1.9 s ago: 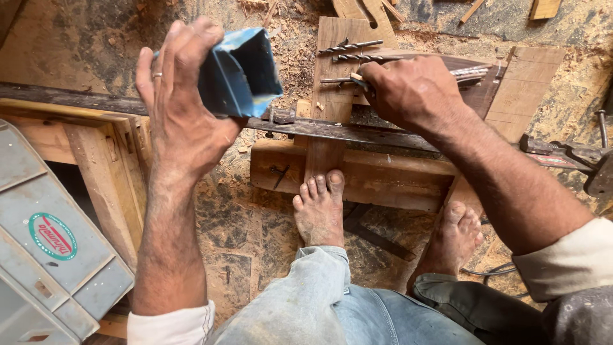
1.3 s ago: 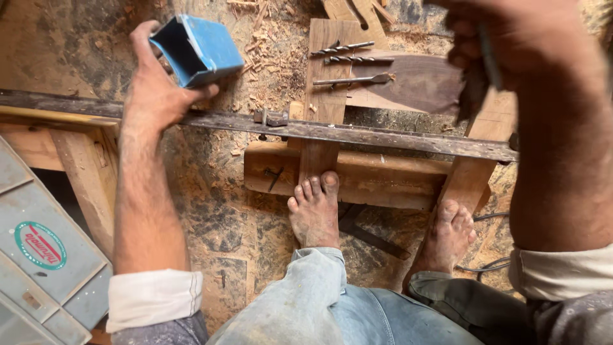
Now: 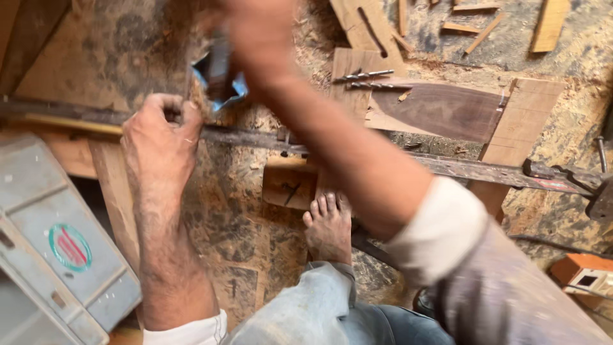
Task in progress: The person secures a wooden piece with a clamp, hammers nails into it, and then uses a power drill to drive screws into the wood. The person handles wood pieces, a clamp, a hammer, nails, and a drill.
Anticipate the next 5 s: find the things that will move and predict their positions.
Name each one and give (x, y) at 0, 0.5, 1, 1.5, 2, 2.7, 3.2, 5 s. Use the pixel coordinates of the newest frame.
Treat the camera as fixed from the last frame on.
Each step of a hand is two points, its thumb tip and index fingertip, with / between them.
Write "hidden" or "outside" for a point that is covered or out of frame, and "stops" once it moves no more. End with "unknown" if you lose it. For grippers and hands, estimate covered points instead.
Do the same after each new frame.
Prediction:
bunch of metal tools with a blue pen: (219, 62) outside (200, 28) (218, 16) (223, 42) (228, 76) (228, 76) hidden
flat spade drill bit: (301, 102) (196, 96) hidden hidden hidden hidden hidden hidden
short twist drill bit: (364, 76) (364, 76) (364, 76) (364, 76) (364, 76) (372, 65) (373, 65) hidden
left hand: (189, 105)/(181, 107) (181, 130)/(173, 135) (223, 93)/(201, 83) (218, 78)/(206, 70) (212, 71)/(200, 61) (351, 49)/(351, 48) (350, 47)/(343, 57) (210, 83)/(185, 50)
right hand: outside/(205, 7) outside (178, 38)/(190, 17) (209, 11)/outside (202, 43)/(202, 27) (407, 91)/(410, 77) (394, 92)/(410, 85) (307, 105)/(318, 100)

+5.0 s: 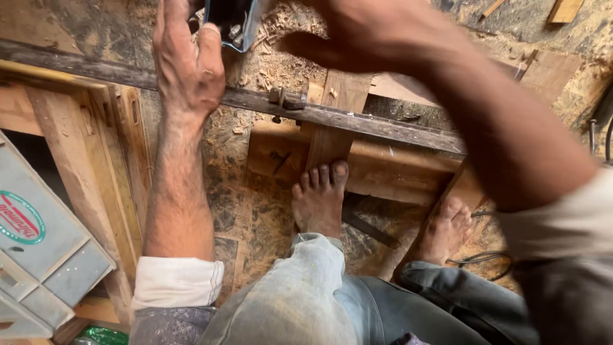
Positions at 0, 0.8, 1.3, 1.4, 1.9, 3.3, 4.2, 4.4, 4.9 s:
blue rectangular container: (233, 21) (145, 39) (181, 173) (189, 167) stops
bunch of metal tools with a blue pen: hidden (125, 91) (167, 201) (179, 194) (187, 201) stops
short twist drill bit: hidden hidden (380, 156) (373, 149) (358, 169) (352, 136) (348, 137) stops
left hand: (205, 19)/outside (167, 87)/(94, 59) (187, 187)/(151, 194) (197, 185)/(166, 189) (277, 174)/(274, 161) (331, 161)/(321, 149) (333, 164)/(321, 154) (337, 170)/(323, 154) (325, 156)/(331, 158)
right hand: (326, 59)/(337, 55) (394, 135)/(383, 119) (379, 157)/(366, 151) (379, 157)/(361, 155) (358, 146)/(320, 174) (344, 145)/(324, 141) (343, 147)/(318, 139) (344, 145)/(318, 138) (350, 136)/(320, 138)

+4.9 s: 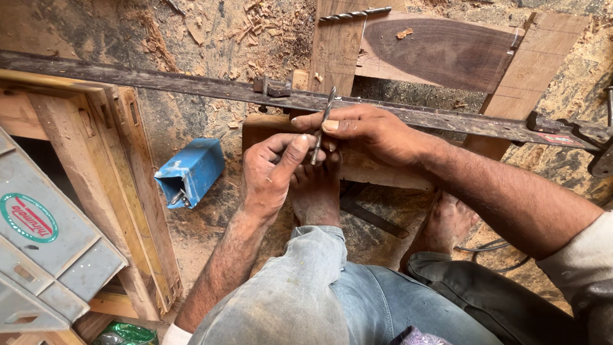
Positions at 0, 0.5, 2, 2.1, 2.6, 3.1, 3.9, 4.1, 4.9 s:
short twist drill bit: (323, 126) (324, 131) hidden hidden (511, 114) (486, 103) (500, 125) (507, 119) (512, 113)
green power drill: hidden hidden outside outside (460, 184) (442, 190) (441, 191) (444, 191) (445, 185)
left hand: (305, 143)/(315, 145) (316, 151)/(320, 143) (413, 140)/(439, 132) (460, 140)/(485, 133) (505, 136)/(483, 151) (471, 132)/(452, 147) (486, 145)/(463, 161) (494, 146)/(468, 157) (498, 135)/(471, 149)
right hand: (329, 121)/(302, 125) (328, 135)/(311, 141) outside (603, 194)/outside (432, 217)/(485, 159) (477, 204)/(489, 187) (466, 194)/(475, 173) (462, 194)/(480, 167) (473, 182)/(482, 158)

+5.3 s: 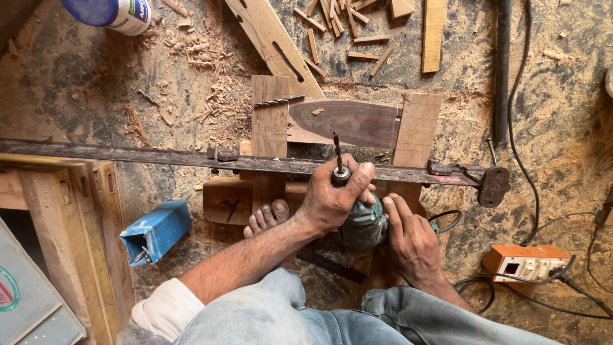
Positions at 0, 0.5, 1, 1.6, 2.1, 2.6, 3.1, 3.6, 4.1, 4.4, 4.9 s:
short twist drill bit: (379, 157) hidden hidden hidden (371, 142) (374, 141) (374, 141) (373, 142) (377, 145) (383, 147) (395, 152)
green power drill: (362, 218) (360, 212) (362, 197) (363, 192) (371, 210) (375, 211) (378, 215) (376, 219) (378, 215) (383, 219) (405, 225)
T-shaped metal chuck key: (231, 208) (231, 208) (231, 208) (226, 200) (397, 151) (391, 166) (394, 167) (386, 177) (377, 188) (399, 198) (410, 182)
left hand: (369, 170)/(362, 185) (373, 174)/(365, 184) (380, 176)/(370, 179) (371, 167)/(377, 169) (359, 158)/(378, 162) (365, 164)/(372, 167) (374, 169)/(386, 173) (361, 164)/(378, 173) (362, 169)/(382, 165) (390, 184)/(396, 182) (407, 187)/(402, 185)
right hand: (395, 221)/(391, 196) (410, 214)/(416, 193) (282, 217)/(265, 207) (234, 209)/(217, 200) (400, 160)/(396, 161) (395, 176)/(389, 172) (392, 155)/(403, 187) (363, 188)/(382, 162) (385, 170)/(377, 170) (416, 171)/(388, 195) (399, 182)/(419, 186)

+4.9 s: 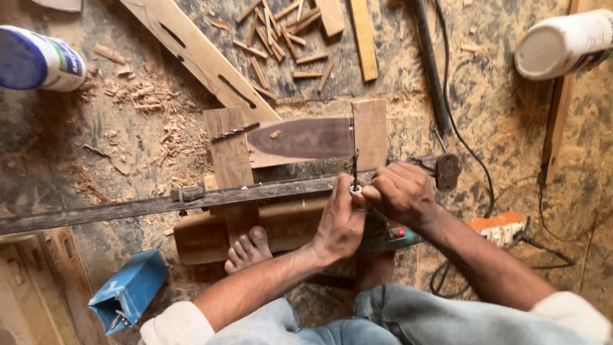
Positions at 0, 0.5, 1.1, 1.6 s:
T-shaped metal chuck key: (370, 190) (377, 196) (389, 184) (371, 178)
left hand: (368, 195)/(365, 193) (365, 199)/(374, 191) (357, 201)/(371, 184) (356, 202)/(368, 196)
right hand: (361, 191)/(380, 191) (381, 200)/(380, 199) (394, 189)/(389, 180) (370, 190)/(366, 171)

